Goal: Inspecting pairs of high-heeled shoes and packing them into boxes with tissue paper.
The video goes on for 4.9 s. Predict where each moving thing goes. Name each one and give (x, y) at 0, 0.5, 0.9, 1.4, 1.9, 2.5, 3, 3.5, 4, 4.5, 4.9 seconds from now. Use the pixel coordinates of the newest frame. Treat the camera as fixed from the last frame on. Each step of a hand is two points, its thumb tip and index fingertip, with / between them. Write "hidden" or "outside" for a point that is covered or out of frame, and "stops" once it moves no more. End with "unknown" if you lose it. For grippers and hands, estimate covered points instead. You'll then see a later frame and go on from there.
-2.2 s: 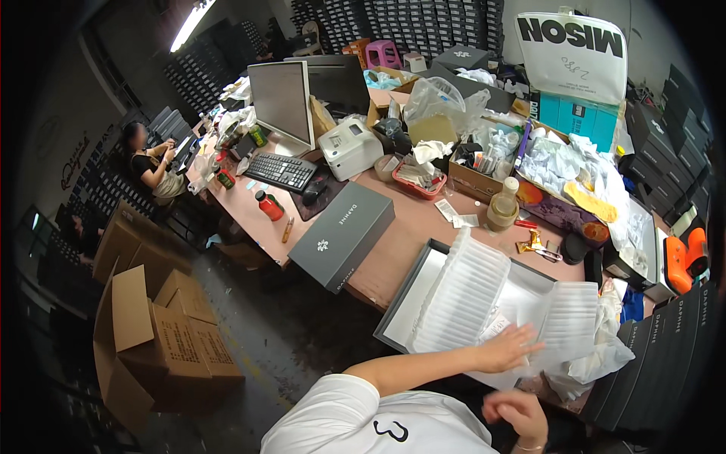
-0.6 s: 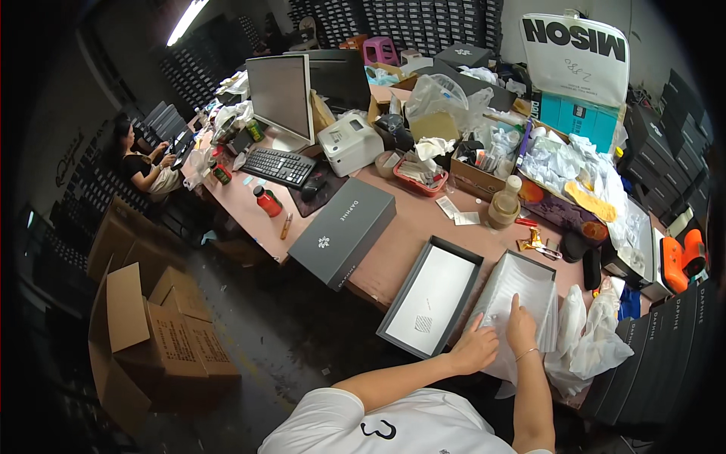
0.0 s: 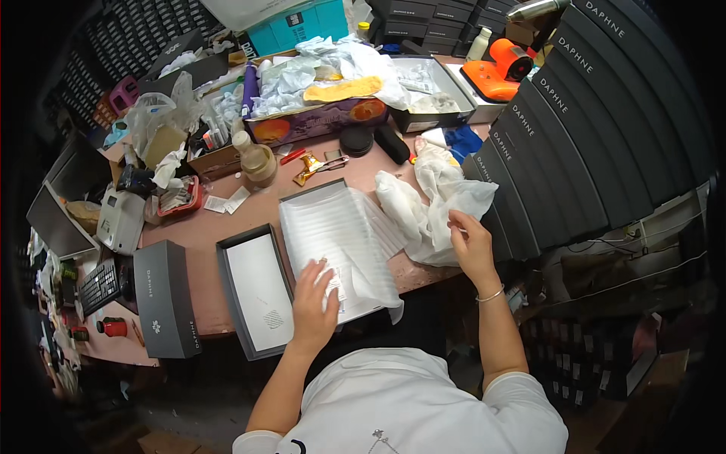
cream high-heeled shoe: hidden hidden (321, 255) (294, 284) (368, 223) (302, 311) (298, 314) (309, 311) (294, 295) (296, 309) (306, 303)
white tissue shoe bag: (411, 218) (446, 219) (350, 240) (290, 281) (244, 259) stops
crumpled paper wad: hidden hidden hidden hidden hidden (278, 293) (285, 300) (316, 309) (337, 245) (334, 258) (334, 258)
white toe insert: hidden hidden hidden hidden hidden hidden hidden hidden hidden (296, 295) (324, 250)
left hand: (339, 293)/(336, 272) (367, 276)/(340, 243) (288, 256)/(301, 245) (220, 284)/(238, 265) (252, 278)/(222, 255) (257, 297)/(296, 272) (265, 307)/(301, 286) (282, 312)/(296, 292) (259, 291)/(291, 275) (256, 303)/(289, 285) (267, 304)/(293, 281)
right hand: (453, 228)/(451, 211) (442, 196)/(452, 170) (346, 261)/(324, 258) (353, 295)/(340, 266) (412, 258)/(415, 225) (304, 299)/(287, 284) (310, 319)/(292, 287) (312, 314)/(284, 275) (344, 256)/(336, 241) (324, 299)/(319, 294) (268, 297)/(268, 283)

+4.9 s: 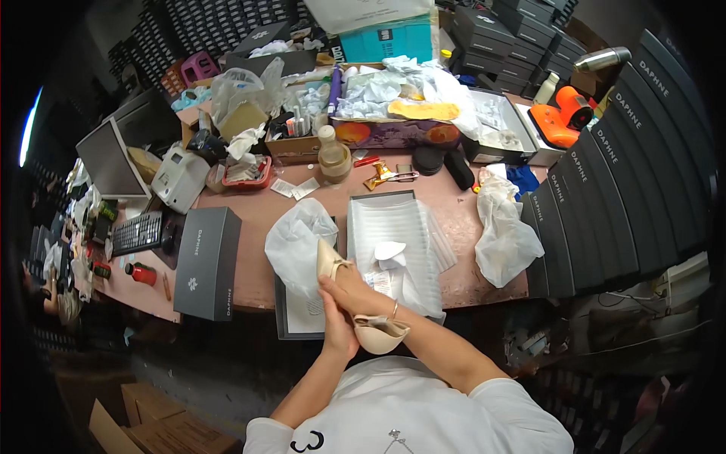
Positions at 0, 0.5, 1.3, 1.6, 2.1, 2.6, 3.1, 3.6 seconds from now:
cream high-heeled shoe: (354, 297) (343, 317) (347, 332) (340, 314) (350, 315) (350, 318) (353, 315) (346, 308)
white toe insert: (389, 250) (389, 250) (381, 247) (378, 263) (339, 297) (338, 297) (341, 299) (332, 293)
left hand: (318, 290)/(346, 275) (311, 271)/(305, 255) (310, 297)/(344, 284) (308, 296)/(341, 289) (335, 302)/(352, 294) (314, 303)/(347, 291) (313, 300)/(351, 290) (345, 297)/(361, 300)
right hand: (319, 284)/(319, 272) (309, 318)/(309, 282) (385, 259)/(383, 242) (391, 264)/(389, 265) (355, 313)/(348, 294) (343, 326)/(343, 311) (352, 330)/(356, 326) (393, 242)/(388, 217)

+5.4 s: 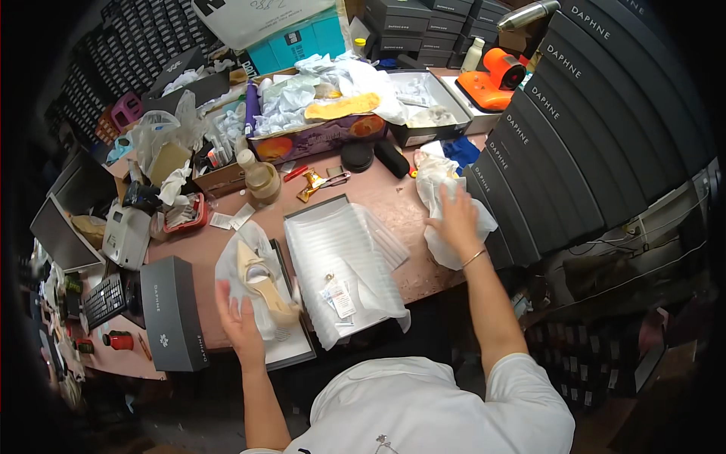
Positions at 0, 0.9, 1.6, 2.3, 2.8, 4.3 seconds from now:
cream high-heeled shoe: hidden (328, 294) (401, 224) (341, 316) (317, 287) (307, 309)
white tissue shoe bag: (454, 212) (319, 308) (333, 265) (331, 259) stops
left hand: (254, 297)/(235, 283) (288, 337)/(296, 313) (352, 281)/(345, 265) (301, 302)/(332, 292) (282, 285)/(308, 279) (272, 300)/(291, 284)
right hand: (410, 233)/(426, 193) (379, 277)/(359, 255) (447, 248)/(443, 234) (331, 308)/(326, 302) (345, 266)/(334, 263) (344, 276)/(329, 263)

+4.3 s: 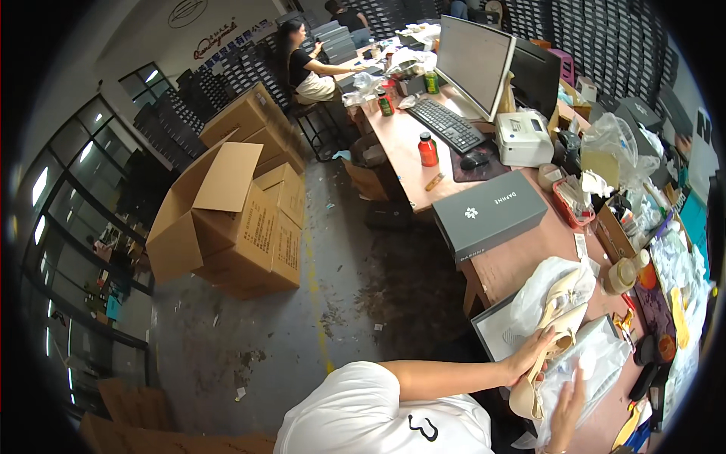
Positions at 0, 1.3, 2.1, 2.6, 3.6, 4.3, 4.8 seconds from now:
cream high-heeled shoe: (544, 361) (524, 366) (525, 375) (526, 366) (516, 365) (515, 379) (527, 357)
crumpled paper wad: hidden hidden hidden hidden (562, 363) (571, 367) (577, 370)
white toe insert: (586, 363) (584, 368) (592, 366) (597, 364) (535, 355) (543, 350) (548, 347)
left hand: (554, 330)/(558, 338) (557, 328)/(560, 312) (550, 354)/(556, 343) (525, 346)/(533, 355) (519, 360)/(519, 361) (523, 361)/(525, 357) (527, 341)/(529, 359)
right hand: (569, 382)/(578, 365) (508, 385)/(513, 347) (476, 409)/(505, 378) (577, 389)/(589, 366) (558, 370)/(562, 362) (536, 356)/(562, 329) (560, 373)/(582, 360)

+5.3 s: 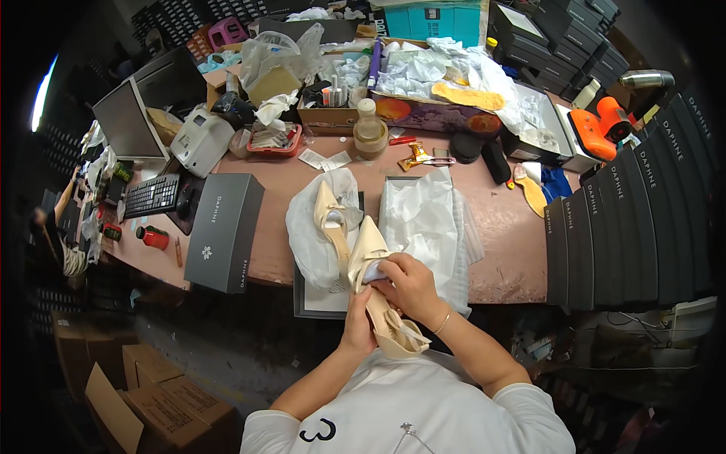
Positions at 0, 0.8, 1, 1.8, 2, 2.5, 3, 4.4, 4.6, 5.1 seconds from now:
cream high-heeled shoe: (332, 227) (332, 227) (340, 229) (373, 236) (368, 262) (367, 261) (367, 274) (351, 258) stops
cream high-heeled shoe: (380, 289) (401, 258) (436, 260) (432, 240) (420, 266) (419, 265) (414, 262) (418, 296) (418, 301) (417, 307)
crumpled paper wad: (374, 271) (425, 244) (437, 237) hidden hidden hidden hidden hidden hidden hidden
left hand: (361, 286)/(384, 285) (388, 262)/(414, 258) (359, 264)/(365, 245) (363, 272)/(367, 261) (370, 298)/(376, 286) (368, 298)/(374, 287) (368, 281)/(381, 269) (408, 284)/(404, 229) (412, 295)/(412, 242) (394, 253)/(401, 247)
right hand: (379, 287)/(383, 262) (407, 295)/(391, 280) (432, 285)/(420, 270) (434, 275)/(429, 272) (421, 300)/(417, 293) (419, 301)/(414, 294) (417, 272)/(400, 273) (423, 292)/(401, 289) (424, 303)/(400, 301) (421, 300)/(397, 300)

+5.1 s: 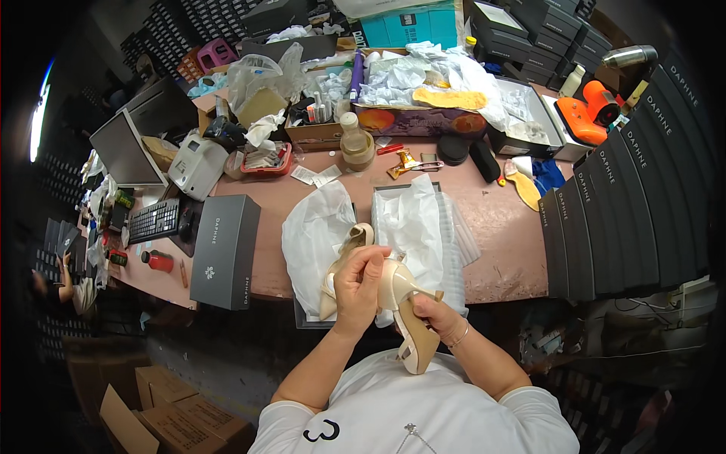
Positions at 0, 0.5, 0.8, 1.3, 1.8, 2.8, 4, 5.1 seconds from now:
cream high-heeled shoe: (408, 312) (410, 315) (411, 315) (414, 313) (409, 276) (462, 261) (456, 280) (439, 267)
white tissue shoe bag: (411, 229) (411, 229) (411, 229) (411, 229) (411, 229) (411, 229) (455, 225) (436, 276)
left hand: (380, 261)/(387, 255) (387, 296)/(389, 269) (388, 299)/(393, 271) (391, 302)/(395, 266) (373, 290)/(369, 257) (361, 255)/(369, 253) (403, 269)/(419, 262) (419, 303)/(411, 266)
right hand: (413, 305)/(390, 306) (415, 306)/(391, 308) (417, 306)/(391, 308) (422, 300)/(394, 305) (408, 281)/(394, 283) (465, 300)/(445, 269) (469, 308)/(446, 275) (434, 249)/(414, 234)

